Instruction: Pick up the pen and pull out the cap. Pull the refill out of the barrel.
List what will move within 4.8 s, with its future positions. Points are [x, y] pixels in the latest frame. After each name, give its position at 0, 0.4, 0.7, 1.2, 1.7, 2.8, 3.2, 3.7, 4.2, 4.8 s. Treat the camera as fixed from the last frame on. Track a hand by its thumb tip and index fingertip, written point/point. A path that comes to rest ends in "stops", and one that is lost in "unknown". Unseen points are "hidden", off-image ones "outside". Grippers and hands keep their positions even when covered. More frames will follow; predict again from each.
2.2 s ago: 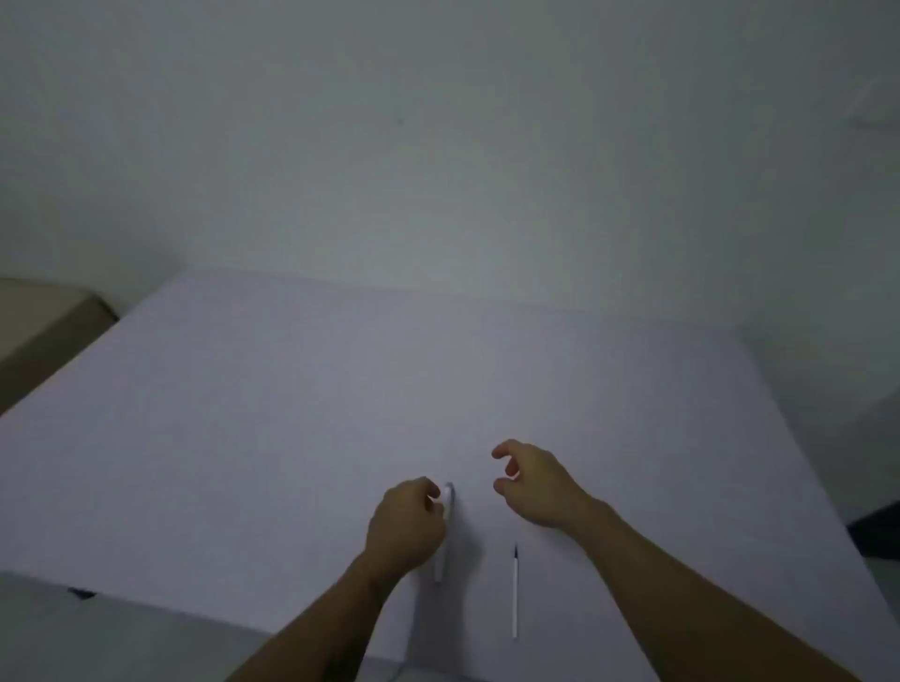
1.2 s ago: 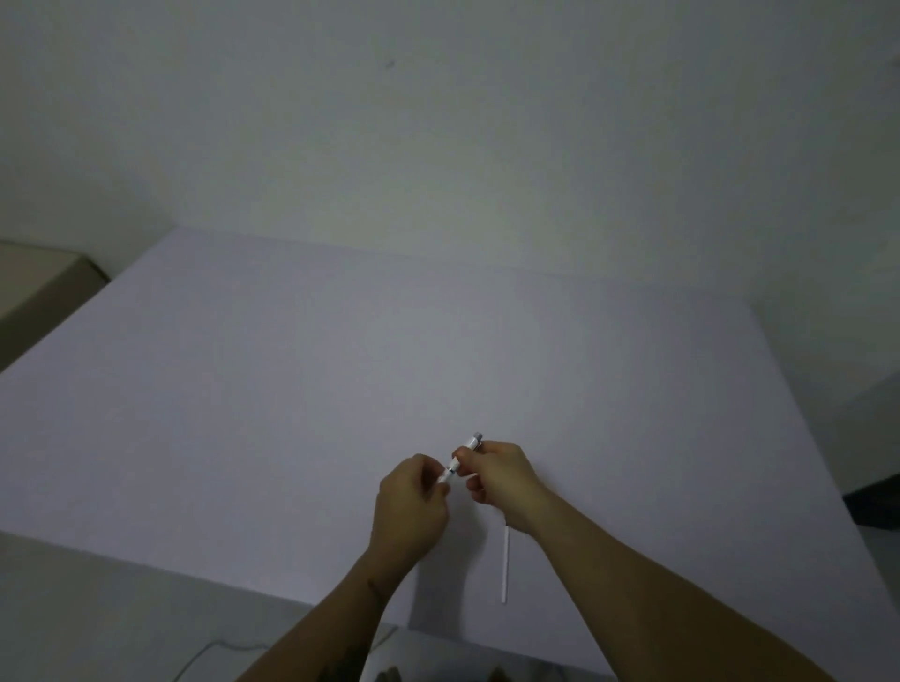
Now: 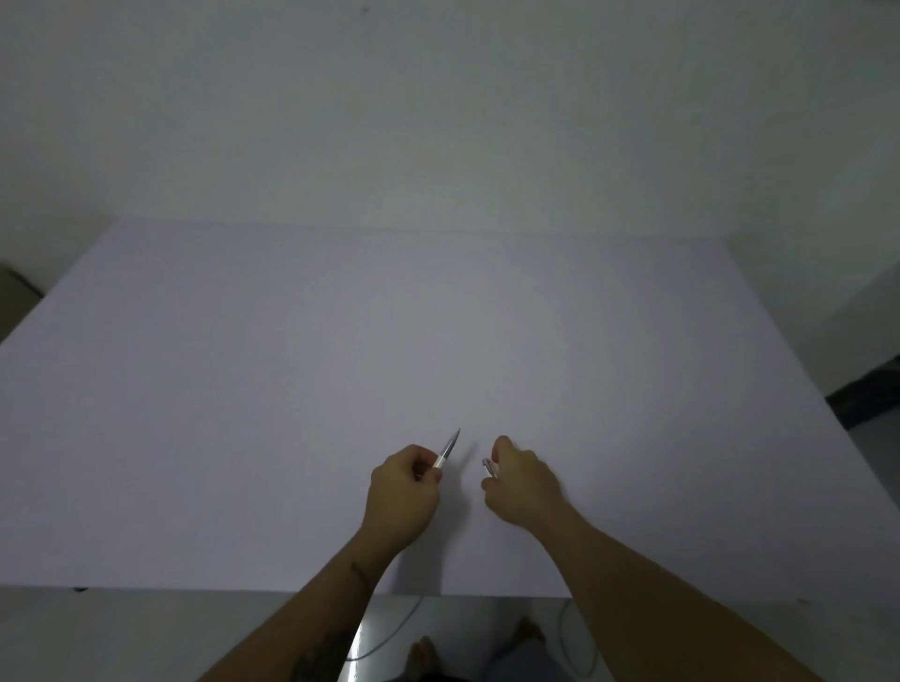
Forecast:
white pen barrel: [437, 465] [439, 467] [449, 458] [459, 456] [461, 455] [461, 461] [459, 461] [453, 457] stops
silver pen tip section: [450, 444] [451, 443] [466, 438] [474, 436] [479, 434] [480, 438] [479, 437] [476, 434] [471, 436] [468, 438]
left hand: [433, 468]/[438, 465] [437, 470]/[440, 465] [453, 463]/[454, 454] [451, 457]/[463, 459] [454, 456]/[464, 454] [455, 463]/[462, 459] [459, 465]/[462, 459] [457, 462]/[458, 455] stops
right hand: [489, 478]/[498, 462] [502, 466]/[504, 455] [472, 437]/[463, 442] [481, 432]/[465, 433] [485, 435]/[470, 433] [487, 445]/[467, 437] [484, 443]/[465, 436] [476, 442]/[458, 432] [477, 437]/[461, 424] [471, 430]/[468, 436]

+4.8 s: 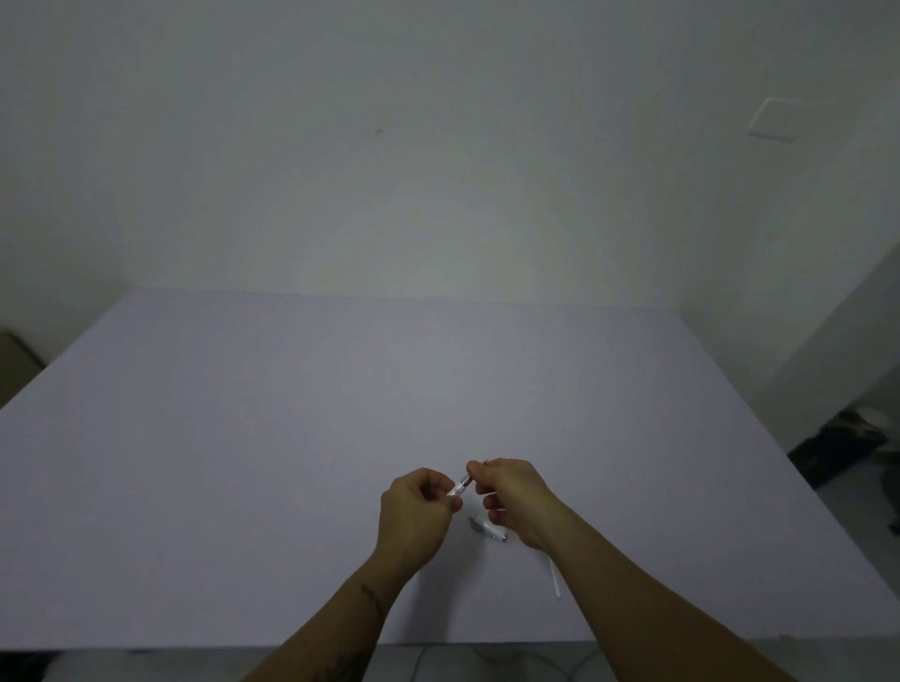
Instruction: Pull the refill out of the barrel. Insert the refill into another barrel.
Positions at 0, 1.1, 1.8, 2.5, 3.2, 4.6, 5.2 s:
white pen barrel: [456, 491] [456, 488] [456, 485] [443, 492] [444, 499] [486, 515] [498, 526]
silver pen tip section: [468, 478] [471, 476] [481, 466] [475, 445] [493, 433] [485, 491] [485, 491]
black and yellow refill: hidden hidden [467, 478] [461, 470] [461, 470] [527, 460] [586, 517]
left hand: [455, 500]/[458, 493] [455, 498]/[460, 493] [444, 490]/[455, 491] [442, 496]/[452, 483] [437, 500]/[448, 503] [490, 514]/[492, 507] [500, 527]/[506, 515]
right hand: [471, 471]/[468, 477] [474, 477]/[463, 469] [489, 469]/[491, 439] [476, 443]/[479, 420] [493, 429]/[501, 408] [511, 469]/[507, 473] [586, 535]/[593, 525]

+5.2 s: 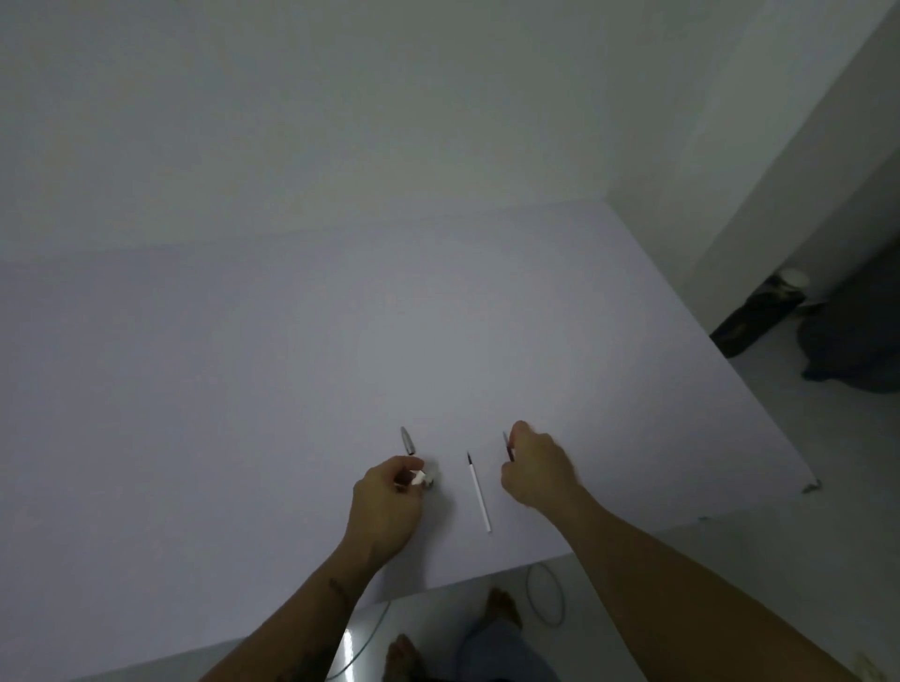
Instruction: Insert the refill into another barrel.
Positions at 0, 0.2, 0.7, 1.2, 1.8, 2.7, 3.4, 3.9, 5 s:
white pen barrel: [416, 480] [414, 481] [392, 490] [377, 487] [373, 473] [368, 480] [372, 486] [366, 489] [378, 484]
silver pen tip section: [408, 440] [408, 440] [408, 440] [408, 440] [408, 440] [397, 405] [393, 444] [388, 456] [393, 453]
white refill with black tip: [480, 494] [480, 494] [469, 469] [398, 437] [378, 446] [376, 451] hidden hidden hidden
left hand: [418, 480]/[425, 466] [416, 482]/[424, 475] [388, 495]/[402, 487] [371, 494]/[388, 489] [370, 482]/[383, 475] [371, 489]/[370, 485] [376, 494]/[374, 490] [371, 495]/[370, 489] [381, 494]/[380, 487]
right hand: [513, 464]/[519, 454] [490, 462]/[503, 461] [470, 487]/[474, 482] [404, 432]/[406, 445] [397, 452]/[391, 441] [401, 413]/[396, 404] [392, 451]/[388, 442] [372, 453]/[386, 461] [377, 459]/[388, 470]

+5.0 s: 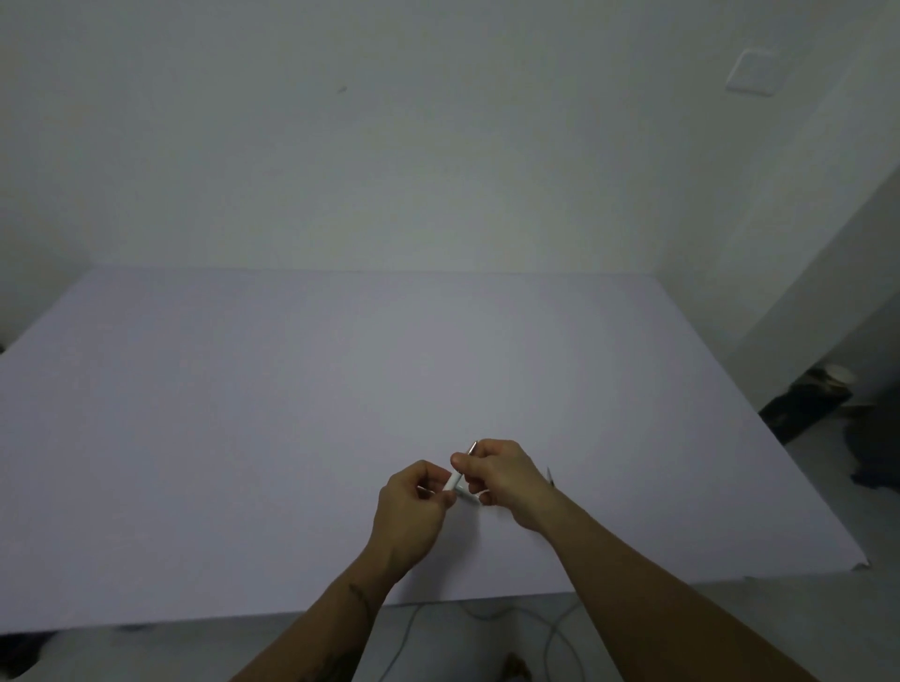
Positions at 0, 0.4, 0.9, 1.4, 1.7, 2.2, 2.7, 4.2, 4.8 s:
white pen barrel: [451, 482] [445, 481] [448, 480] [448, 476] [446, 474] [446, 476] [445, 477] [439, 467] [436, 470]
silver pen tip section: [468, 456] [460, 454] [466, 455] [464, 453] [460, 455] [461, 452] [460, 453] [452, 444] [449, 447]
left hand: [452, 492]/[453, 484] [446, 491]/[448, 483] [450, 490]/[454, 483] [450, 485]/[451, 480] [449, 482]/[451, 478] [450, 483]/[451, 478] [449, 485]/[453, 479] [440, 477]/[443, 469] [435, 481]/[437, 474]
right hand: [453, 460]/[463, 469] [447, 462]/[450, 469] [458, 465]/[456, 467] [461, 460]/[456, 458] [456, 456]/[455, 463] [456, 457]/[451, 463] [461, 461]/[448, 455] [444, 443]/[452, 454] [444, 454]/[442, 458]

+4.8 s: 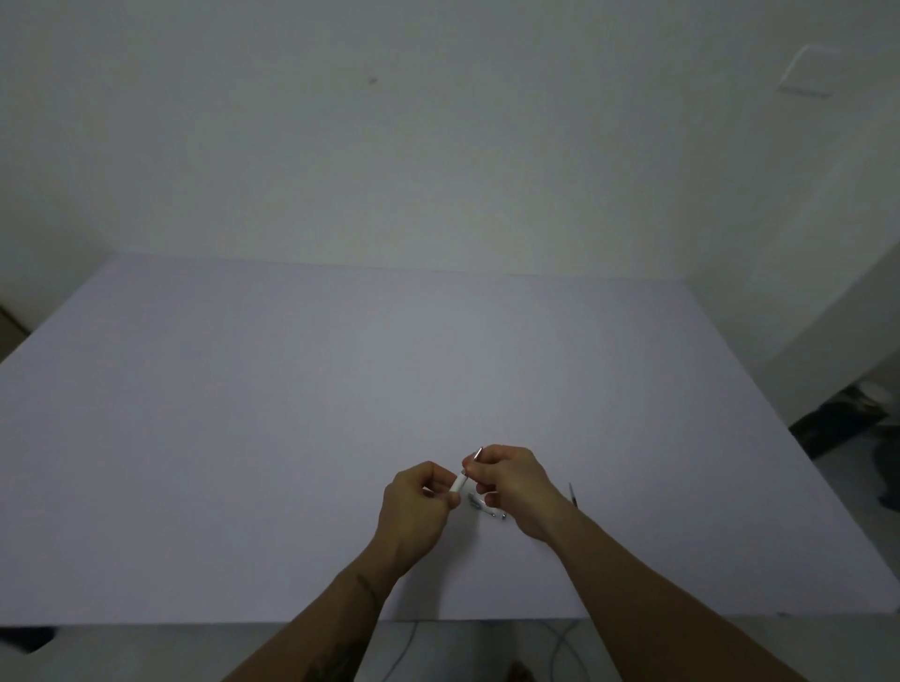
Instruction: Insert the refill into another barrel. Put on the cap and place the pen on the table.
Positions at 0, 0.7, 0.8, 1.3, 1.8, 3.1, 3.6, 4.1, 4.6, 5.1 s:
white pen barrel: [457, 484] [455, 487] [455, 487] [435, 506] [436, 507] [451, 473] [450, 464] [477, 468] [484, 479] [476, 485]
white pen cap with clip: [488, 508] [488, 508] [488, 508] [483, 501] [493, 466] [464, 440] [460, 425] [493, 420] [500, 430] [484, 441]
silver pen tip section: [472, 461] [470, 462] [470, 461] [449, 480] [450, 481] hidden hidden hidden hidden hidden
left hand: [456, 496]/[459, 489] [452, 497]/[456, 491] [452, 497]/[456, 491] [435, 514]/[436, 510] [436, 517]/[439, 512] [453, 482]/[451, 478] [455, 474]/[448, 470] [480, 484]/[476, 478] [485, 494]/[481, 488] [478, 501]/[477, 498]
right hand: [466, 468]/[465, 472] [462, 467]/[473, 478] [462, 467]/[470, 478] [481, 508]/[487, 490] [492, 476]/[489, 470] [461, 425]/[469, 444] [456, 424]/[452, 422] [486, 430]/[487, 431] [496, 446]/[491, 448] [504, 532]/[515, 482]

